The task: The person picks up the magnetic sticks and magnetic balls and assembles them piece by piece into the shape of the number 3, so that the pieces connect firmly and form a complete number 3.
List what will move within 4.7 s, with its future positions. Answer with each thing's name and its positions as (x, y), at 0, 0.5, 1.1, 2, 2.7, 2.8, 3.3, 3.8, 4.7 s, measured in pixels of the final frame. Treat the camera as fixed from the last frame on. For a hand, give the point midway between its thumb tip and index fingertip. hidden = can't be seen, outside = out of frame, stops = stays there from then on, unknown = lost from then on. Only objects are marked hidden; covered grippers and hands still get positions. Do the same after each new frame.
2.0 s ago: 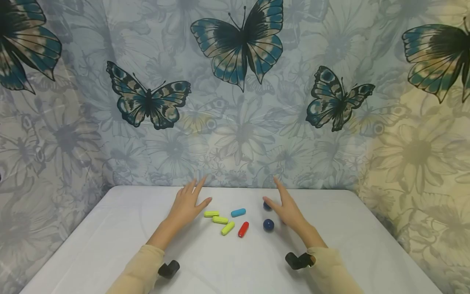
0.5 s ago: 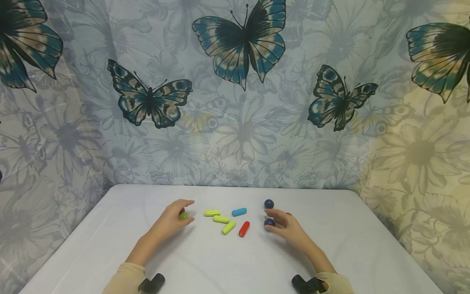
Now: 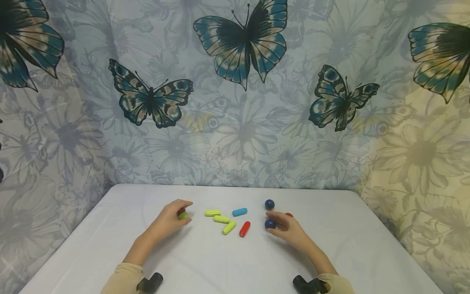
yellow-green magnetic stick: (229, 228) (229, 228) (229, 228) (229, 228) (229, 228) (229, 228) (229, 227) (229, 227) (239, 232)
left hand: (197, 213) (196, 214) (202, 214) (226, 222) (235, 228) (235, 228) (236, 229) (234, 230) (245, 235)

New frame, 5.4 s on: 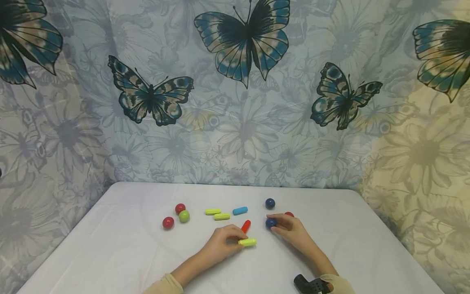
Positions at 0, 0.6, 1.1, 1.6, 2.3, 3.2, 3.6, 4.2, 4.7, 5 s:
dark blue magnetic ball: (271, 223) (271, 223) (271, 223) (268, 226) (262, 230) (259, 232) stops
left hand: (252, 244) (251, 243) (250, 241) (249, 239) (248, 239) stops
right hand: (276, 223) (276, 224) (276, 224) (272, 226) (267, 229) (264, 232) stops

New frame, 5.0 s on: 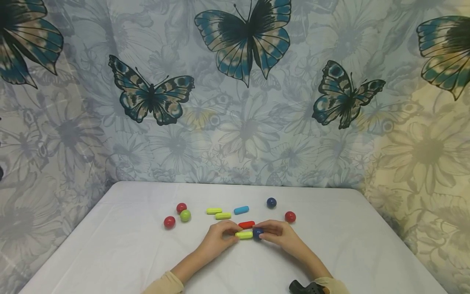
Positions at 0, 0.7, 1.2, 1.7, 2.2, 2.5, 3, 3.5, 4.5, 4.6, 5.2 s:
red magnetic ball: (181, 208) (181, 208) (181, 208) (181, 208) (181, 208) (181, 208) (183, 208) (182, 208) (189, 201) (194, 201) (210, 212)
left hand: (247, 236) (230, 220) (210, 206) (196, 200) (186, 200) (185, 201) (187, 204) (187, 205) (195, 199) (200, 200) (217, 210)

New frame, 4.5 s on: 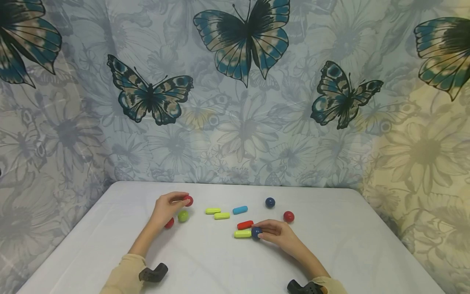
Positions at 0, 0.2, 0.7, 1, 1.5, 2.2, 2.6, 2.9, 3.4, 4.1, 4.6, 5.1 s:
red magnetic ball: (188, 201) (193, 201) (209, 211) (216, 218) (222, 224) (227, 230) stops
left hand: (193, 199) (199, 200) (216, 210) (223, 216) (229, 222) (234, 228) (236, 230) (236, 230) (240, 229) (247, 233) stops

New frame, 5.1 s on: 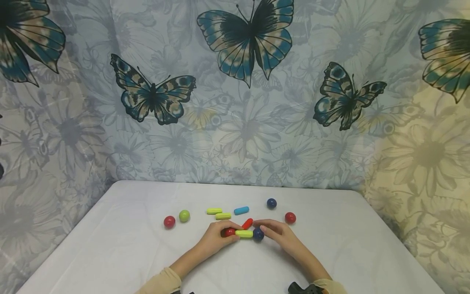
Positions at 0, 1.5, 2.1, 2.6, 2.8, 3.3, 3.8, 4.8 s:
red magnetic stick: (248, 224) (248, 222) (250, 221) (254, 219) (255, 218) (256, 219) (256, 220) (256, 223)
right hand: (264, 225) (254, 221) (254, 219) (257, 219) (259, 218) (261, 219) (261, 219) (264, 216)

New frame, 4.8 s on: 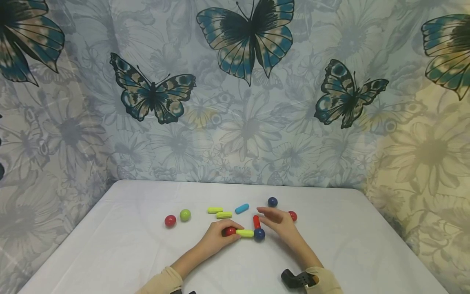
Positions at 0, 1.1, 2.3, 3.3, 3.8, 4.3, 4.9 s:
red magnetic ball: (292, 216) (292, 216) (290, 217) (289, 217) (288, 216) (281, 215) (270, 215)
left hand: (249, 233) (249, 233) (249, 234) (255, 228) (260, 230) (262, 234) (262, 235)
right hand: (265, 215) (293, 206) (292, 214) (292, 215) (291, 215) (283, 216) (272, 215)

